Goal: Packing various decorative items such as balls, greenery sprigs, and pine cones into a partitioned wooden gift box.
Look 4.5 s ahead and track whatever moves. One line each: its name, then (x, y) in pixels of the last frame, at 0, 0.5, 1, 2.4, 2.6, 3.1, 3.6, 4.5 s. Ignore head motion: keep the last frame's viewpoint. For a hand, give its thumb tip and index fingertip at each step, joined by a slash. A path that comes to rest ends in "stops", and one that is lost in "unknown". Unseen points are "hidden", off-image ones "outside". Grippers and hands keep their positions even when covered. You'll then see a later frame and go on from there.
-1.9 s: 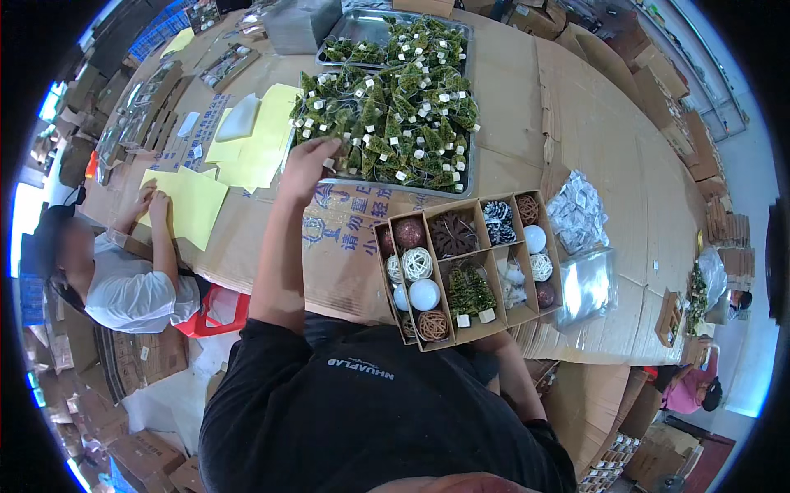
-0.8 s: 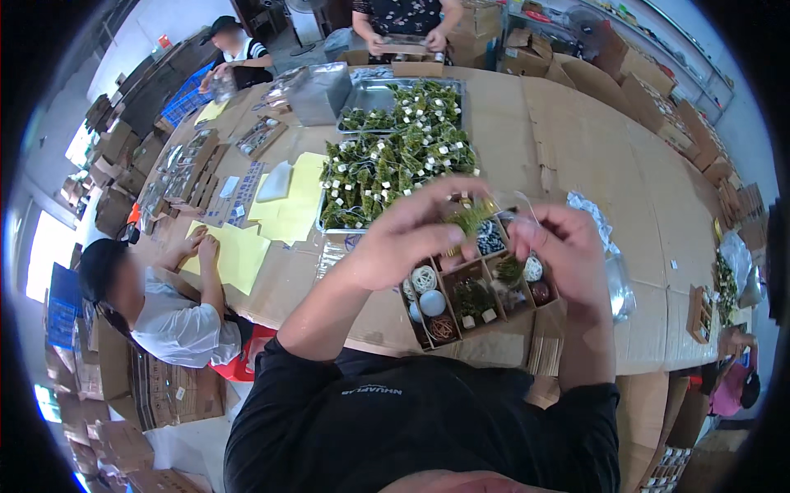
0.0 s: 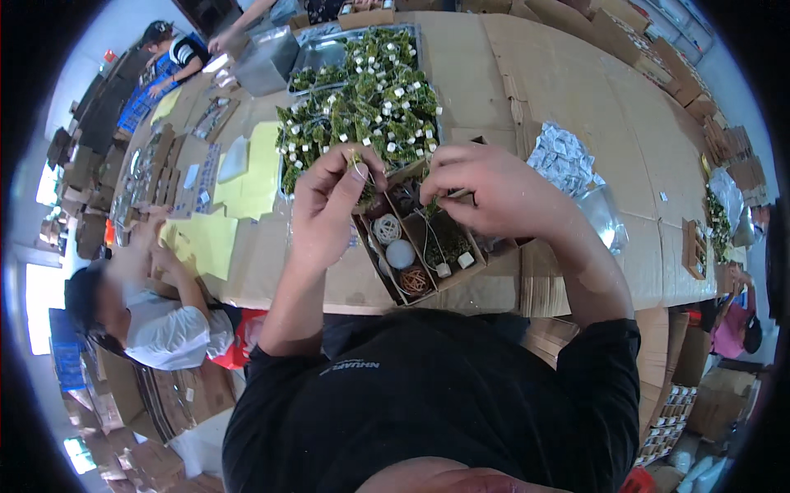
pair of miniature green trees: (364, 182) (378, 178) (415, 182) (436, 207) (421, 197) (424, 216) (468, 221) (443, 239)
left hand: (362, 164)/(378, 166) (384, 172)/(397, 167) (408, 141)/(419, 130) (468, 230)/(466, 217) (408, 214)/(439, 177) (451, 216)/(457, 188) (465, 230)/(491, 173) (453, 302)/(443, 233)
right hand: (449, 207)/(436, 198) (446, 180)/(454, 194) (427, 165)/(432, 146) (451, 139)/(469, 145) (448, 206)/(461, 187) (453, 274)/(445, 251) (462, 235)/(455, 190) (458, 281)/(456, 261)

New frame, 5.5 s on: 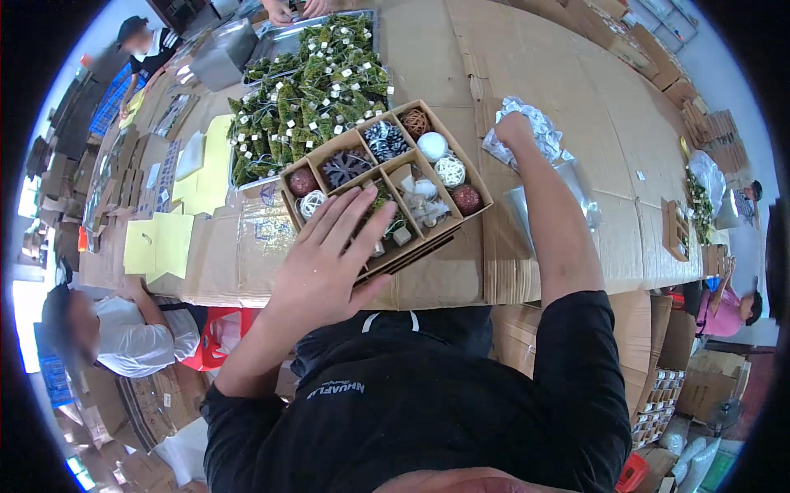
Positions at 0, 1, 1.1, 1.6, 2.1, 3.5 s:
clear plastic box lid: (570, 203) (570, 203) (570, 203) (570, 203) (544, 217) (472, 187)
left hand: (383, 273)/(389, 205) (395, 267)/(396, 216) (389, 269)/(389, 215) (306, 297)/(282, 260) (300, 293)/(290, 263) (258, 284)/(190, 162)
right hand: (500, 127)/(505, 127) (408, 190)/(430, 191) (402, 193)/(424, 195) (535, 217)/(536, 223) (550, 206)/(548, 213) (608, 127)/(591, 122)

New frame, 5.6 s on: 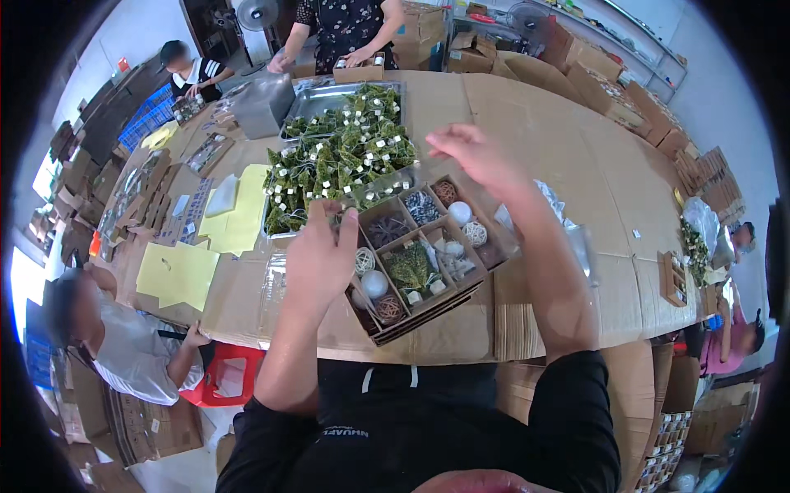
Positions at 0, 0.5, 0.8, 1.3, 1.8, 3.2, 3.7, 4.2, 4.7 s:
partitioned gift box of ornaments: (420, 250) (413, 251) (420, 251) (318, 284) (228, 274) (232, 266) hidden hidden hidden
pair of miniature green trees: (411, 266) (408, 269) (411, 270) (306, 314) (234, 274) (237, 277) hidden hidden hidden
clear plastic box lid: (422, 232) (408, 252) (415, 252) (306, 288) (228, 275) (232, 266) hidden hidden hidden
pair of miniature green trees: hidden hidden hidden hidden hidden (392, 188) (393, 176) (394, 155) (397, 151)
left hand: (350, 215)/(335, 216) (350, 264)/(339, 256) (348, 254)/(339, 258) (242, 307)/(257, 295) (228, 287)/(237, 287) (329, 303)/(323, 307) (328, 301)/(323, 306) stops
right hand: (432, 136)/(429, 147) (473, 216)/(471, 200) (489, 211)/(486, 209) (494, 274)/(480, 245) (475, 297)/(474, 281) (379, 171)/(388, 173) (393, 139)/(394, 145) (399, 136)/(400, 143) (401, 113)/(394, 119)

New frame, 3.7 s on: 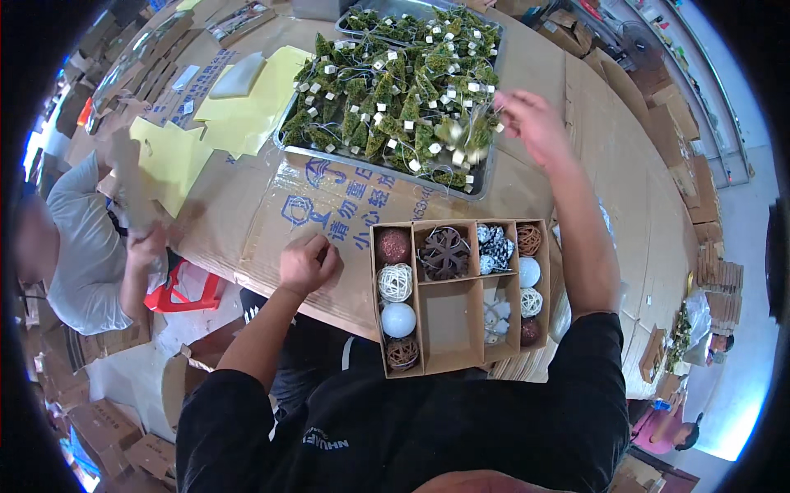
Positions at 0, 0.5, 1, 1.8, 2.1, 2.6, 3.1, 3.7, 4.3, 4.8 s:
pair of miniature green trees: (476, 136) (486, 108) (504, 112) (441, 267) (427, 322) (421, 355) (434, 354) (467, 340) (461, 335) (456, 331)
left hand: (332, 246)/(324, 250) (334, 243)/(326, 246) (336, 241)/(328, 244) (467, 305)/(483, 291) (453, 361)/(459, 356) (436, 393)/(455, 362) (452, 383)/(462, 351) (471, 350)/(514, 338) (448, 372)/(480, 340) (446, 383)/(471, 348)
right hand: (499, 94)/(495, 100) (504, 92)/(500, 101) (535, 76)/(518, 75) (564, 283)/(556, 243) (527, 332)/(535, 299) (459, 403)/(471, 376) (585, 398)/(560, 387) (476, 408)/(521, 372) (461, 303)/(448, 292) (522, 324)/(523, 305)

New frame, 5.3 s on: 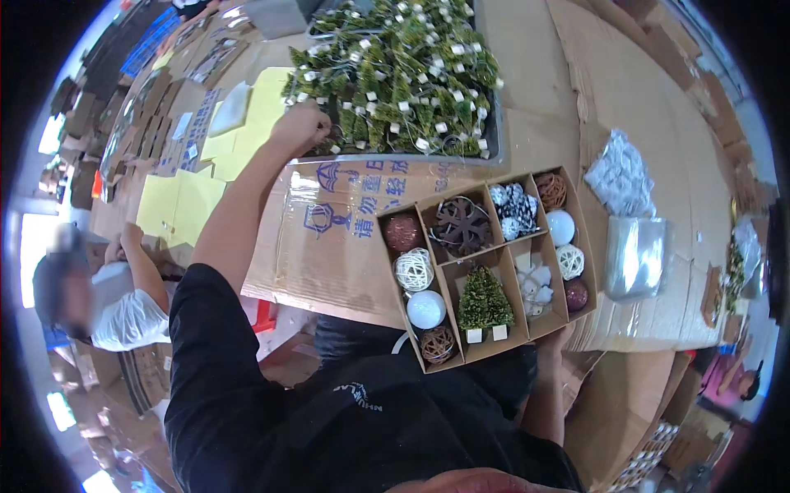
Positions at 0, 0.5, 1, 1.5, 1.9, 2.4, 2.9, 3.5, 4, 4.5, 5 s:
pair of miniature green trees: hidden hidden hidden hidden hidden hidden hidden (376, 120) (547, 312) (485, 323) (470, 313)
left hand: (326, 131)/(327, 124) (317, 100)/(311, 105) (338, 120)/(334, 123) (311, 74)/(298, 62) (326, 78)/(322, 78) (318, 92)/(317, 84) (314, 68)/(304, 71) (372, 29)/(357, 8) (522, 200)/(536, 159) (506, 290)/(526, 266) (517, 326)/(514, 313)
right hand: (564, 308)/(557, 293) (557, 308)/(548, 295) (535, 302)/(548, 288) (531, 299)/(538, 297) (529, 299)/(536, 295) (531, 311)/(533, 299) (522, 319)/(528, 303) (658, 266)/(655, 261) (556, 228)/(550, 206) (615, 298)/(590, 281) (506, 364)/(507, 360)

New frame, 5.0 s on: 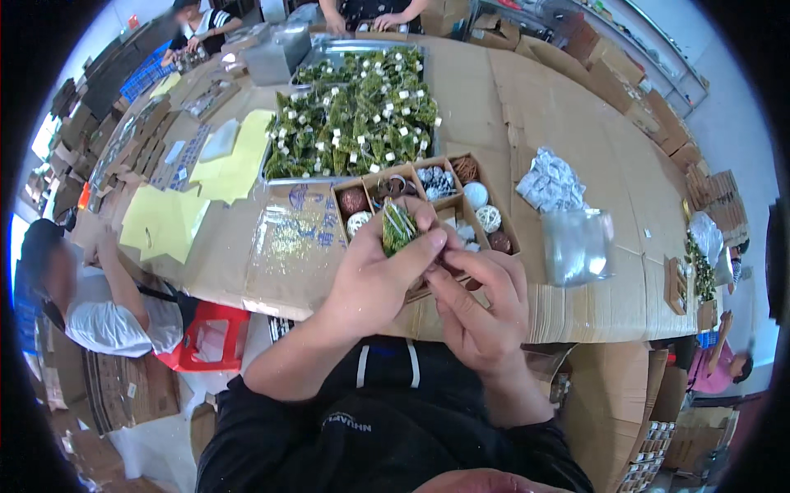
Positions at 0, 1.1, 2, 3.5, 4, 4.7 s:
pair of miniature green trees: (397, 228) (425, 245) (440, 259) hidden (427, 264) hidden
left hand: (436, 235)/(431, 223) (401, 293)/(456, 206) (414, 308)/(436, 237) (415, 304)/(422, 249) (408, 303)/(418, 246) (413, 309)/(441, 242)
right hand: (441, 290)/(434, 267) (437, 269)/(436, 281) (536, 178)/(546, 179) (439, 241)/(458, 241) (441, 237)/(446, 220) (565, 233)/(560, 243)

